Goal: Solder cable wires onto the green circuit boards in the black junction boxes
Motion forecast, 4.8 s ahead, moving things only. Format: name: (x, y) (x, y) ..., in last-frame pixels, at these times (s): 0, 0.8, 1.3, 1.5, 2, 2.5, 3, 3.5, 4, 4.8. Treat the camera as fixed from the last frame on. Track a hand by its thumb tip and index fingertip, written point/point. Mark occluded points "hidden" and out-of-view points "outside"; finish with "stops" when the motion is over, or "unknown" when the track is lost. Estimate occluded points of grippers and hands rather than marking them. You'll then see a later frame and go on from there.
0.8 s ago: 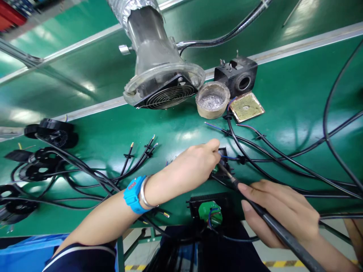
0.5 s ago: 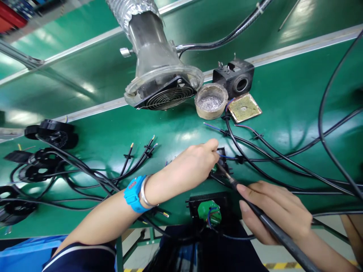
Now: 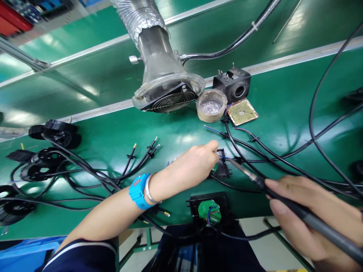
soldering iron: (289, 204) (265, 99) (255, 114) stops
black junction box with green circuit board: (221, 164) (221, 164) (213, 167) (213, 165) (193, 169) (199, 172) (201, 170) (193, 165) (187, 173) (183, 165)
black power cable: (255, 161) (260, 166) (260, 166) (252, 167) (233, 169) (216, 170) (214, 166) hidden hidden hidden
left hand: (210, 160)/(208, 167) (209, 159)/(208, 163) (213, 177)/(214, 145) (210, 184)/(208, 146) (190, 186)/(190, 151) (188, 185)/(201, 159) (188, 185)/(205, 171) (198, 200)/(211, 176) (178, 191)/(174, 169) (180, 174)/(180, 170)
right hand: (277, 198)/(270, 182) (242, 97)/(243, 90) (233, 125)/(243, 117) (239, 148)/(243, 136) (214, 184)/(215, 176) (215, 169)/(218, 175) (216, 168)/(223, 179) (216, 168)/(219, 168) (201, 173)/(198, 175) (184, 171)/(184, 169)

